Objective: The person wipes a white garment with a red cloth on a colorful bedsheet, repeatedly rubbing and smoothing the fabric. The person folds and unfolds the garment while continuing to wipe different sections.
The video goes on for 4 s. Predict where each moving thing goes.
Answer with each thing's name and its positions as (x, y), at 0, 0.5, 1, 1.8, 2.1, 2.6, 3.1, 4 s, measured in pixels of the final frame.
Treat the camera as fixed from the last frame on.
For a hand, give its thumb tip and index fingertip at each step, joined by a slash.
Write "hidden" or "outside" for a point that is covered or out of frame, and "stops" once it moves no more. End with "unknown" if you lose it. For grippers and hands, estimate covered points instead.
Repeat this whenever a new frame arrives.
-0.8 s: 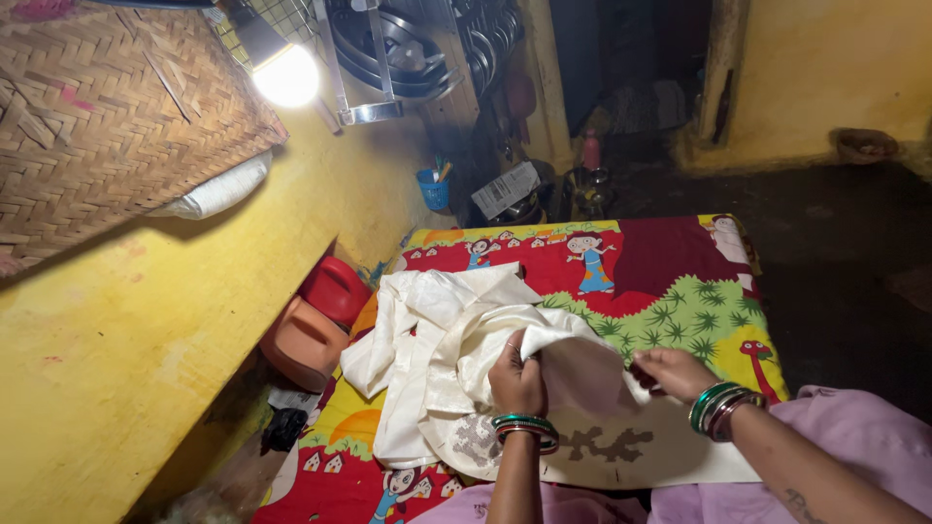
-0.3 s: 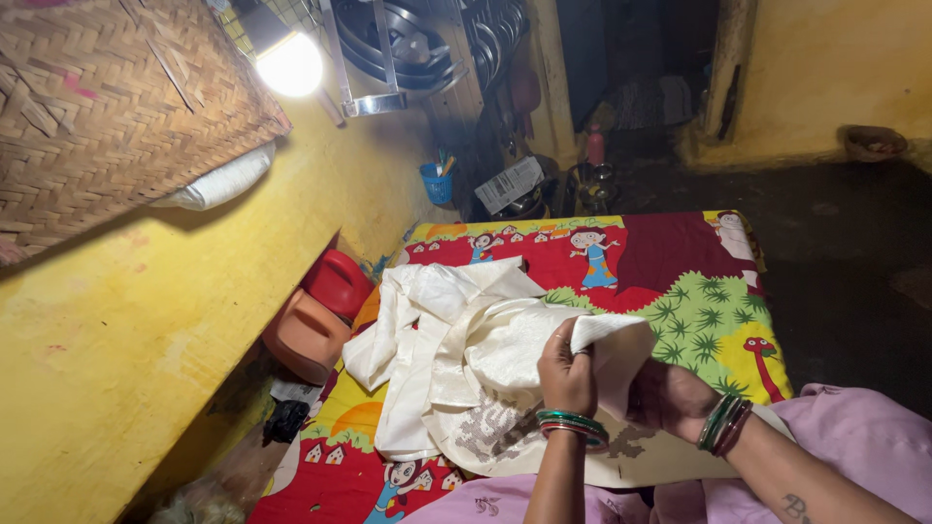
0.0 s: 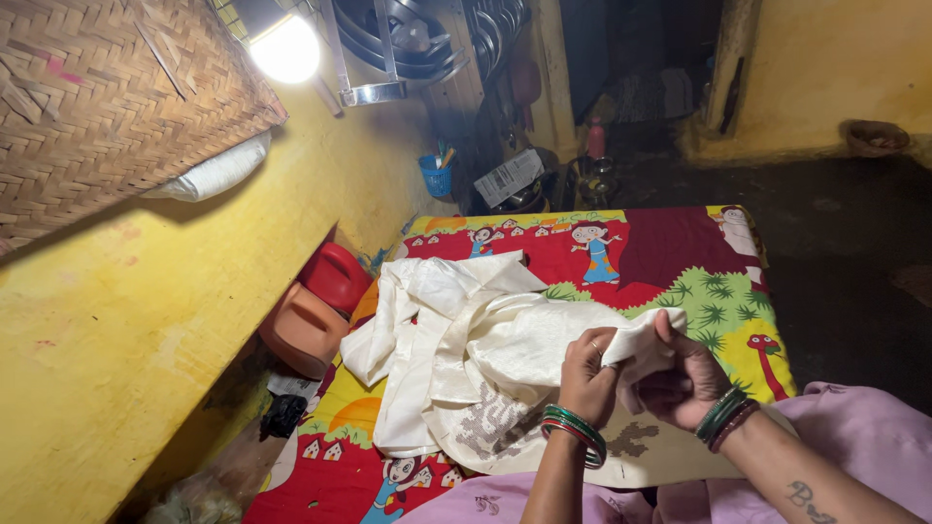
white embroidered garment: (510, 367) (507, 373) (506, 359) (488, 360) (484, 377) (492, 388) (483, 385) (489, 381)
left hand: (606, 362)/(617, 335) (487, 347)/(482, 327) (475, 338)/(471, 328) (535, 419)/(549, 404) (448, 350)/(465, 357) (425, 375)/(436, 367) (427, 369)/(448, 348) (420, 368)/(404, 372)
right hand: (660, 321)/(641, 337) (672, 274)/(666, 274) (637, 305)/(634, 260) (520, 304)/(509, 316) (509, 371)/(480, 352) (525, 400)/(524, 399) (475, 386)/(468, 379) (500, 412)/(478, 395)

